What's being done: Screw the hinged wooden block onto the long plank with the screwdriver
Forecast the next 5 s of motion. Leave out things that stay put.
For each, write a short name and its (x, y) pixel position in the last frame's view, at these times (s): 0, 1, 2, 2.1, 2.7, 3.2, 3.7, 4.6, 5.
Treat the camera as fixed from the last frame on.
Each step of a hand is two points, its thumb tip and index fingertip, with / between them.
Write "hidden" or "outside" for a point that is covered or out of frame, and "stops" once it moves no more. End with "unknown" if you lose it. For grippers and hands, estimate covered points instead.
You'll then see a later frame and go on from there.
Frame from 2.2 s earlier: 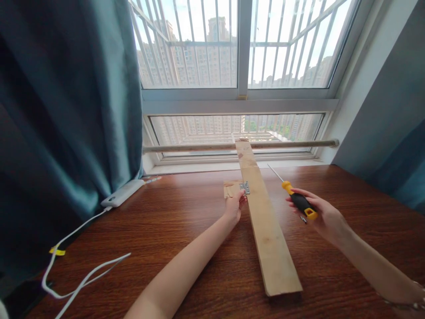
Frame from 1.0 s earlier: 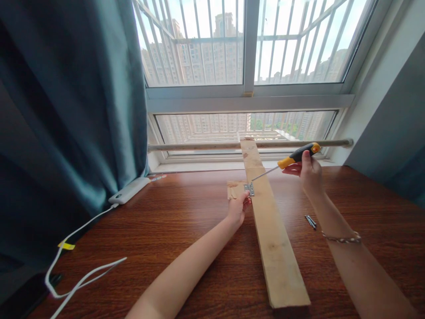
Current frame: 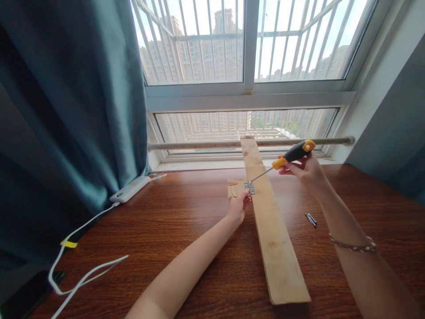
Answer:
yellow and black screwdriver: (286, 159) (281, 162) (287, 167) (297, 164) (297, 206) (293, 210) stops
right hand: (283, 162)/(294, 152) (275, 167)/(286, 157) (275, 164)/(279, 168) (287, 158)/(291, 164) (288, 198)/(291, 193) (284, 203)/(288, 199) (283, 202)/(289, 202) (309, 208)/(308, 209) (314, 217)/(313, 215)

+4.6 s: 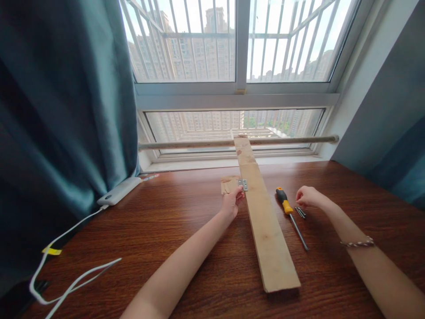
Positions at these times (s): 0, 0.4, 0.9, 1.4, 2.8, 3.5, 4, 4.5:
small metal screw: hidden hidden hidden (289, 184) (242, 181) stops
right hand: (299, 203)/(298, 203) (303, 211)/(302, 209) (306, 214)/(304, 209) (291, 189)/(289, 189) (245, 181)/(247, 185) (243, 181)/(243, 183) (240, 180)/(241, 183) (245, 178)/(249, 174)

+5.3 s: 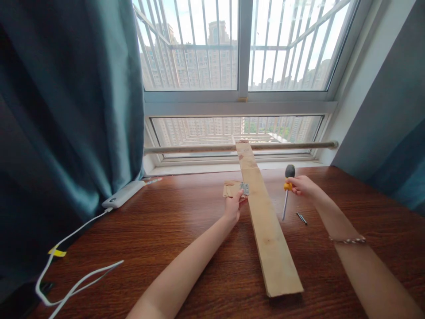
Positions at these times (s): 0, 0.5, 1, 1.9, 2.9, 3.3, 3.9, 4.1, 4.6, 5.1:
yellow and black screwdriver: (288, 183) (279, 169) (276, 169) (271, 170) (269, 170) (271, 170) (269, 171) (271, 171) (266, 171) (266, 171)
right hand: (285, 182)/(288, 187) (273, 168)/(273, 170) (270, 169)/(271, 170) (265, 172)/(270, 170) (263, 173)/(268, 171) (265, 172)/(270, 170) (263, 174)/(271, 173) (264, 173)/(272, 172) (263, 176)/(266, 169) (263, 176)/(263, 171)

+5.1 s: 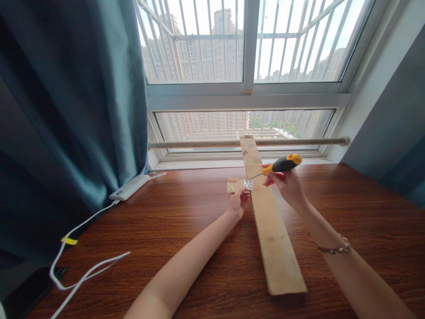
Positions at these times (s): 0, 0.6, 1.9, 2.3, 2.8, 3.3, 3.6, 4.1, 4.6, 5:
yellow and black screwdriver: (274, 167) (277, 172) (273, 161) (266, 159) (267, 160) (269, 161) (267, 160) (268, 162) (300, 153) (294, 196)
right hand: (267, 172)/(268, 168) (266, 172)/(273, 172) (263, 163)/(267, 164) (261, 165)/(263, 160) (261, 164)/(266, 162) (260, 166)/(271, 163) (259, 166)/(265, 161) (258, 166)/(266, 171) (291, 151)/(295, 158) (286, 192)/(290, 190)

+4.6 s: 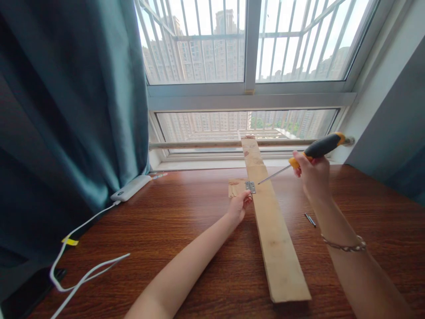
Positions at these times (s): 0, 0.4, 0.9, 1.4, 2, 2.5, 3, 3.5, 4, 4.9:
yellow and black screwdriver: (305, 156) (298, 200) (290, 208) (292, 211) (296, 214) stops
small metal screw: hidden hidden hidden hidden hidden hidden (309, 215) (305, 208) (259, 187) (253, 191)
right hand: (294, 152)/(298, 159) (289, 194)/(292, 192) (283, 207)/(285, 201) (281, 207)/(285, 203) (307, 211)/(312, 215) (317, 222)/(317, 219) (313, 219)/(313, 220) (308, 209)/(310, 210) (261, 187)/(261, 188) (253, 190)/(255, 192)

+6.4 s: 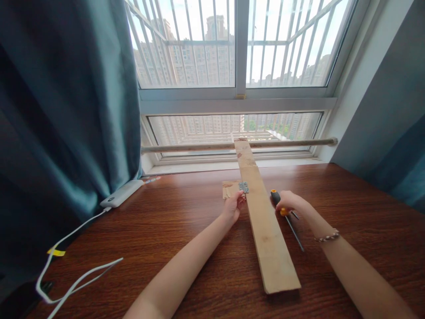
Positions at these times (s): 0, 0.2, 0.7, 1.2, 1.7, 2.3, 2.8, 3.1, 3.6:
yellow and black screwdriver: (282, 207) (284, 193) (285, 168) (282, 168) (279, 167) (276, 172) (278, 173) (274, 173) (272, 173)
right hand: (278, 210)/(281, 207) (279, 192)/(284, 196) (282, 168)/(284, 169) (277, 169)/(278, 169) (275, 173)/(279, 169) (270, 175)/(274, 169) (272, 174)/(280, 171) (271, 176)/(280, 163) (270, 176)/(277, 173)

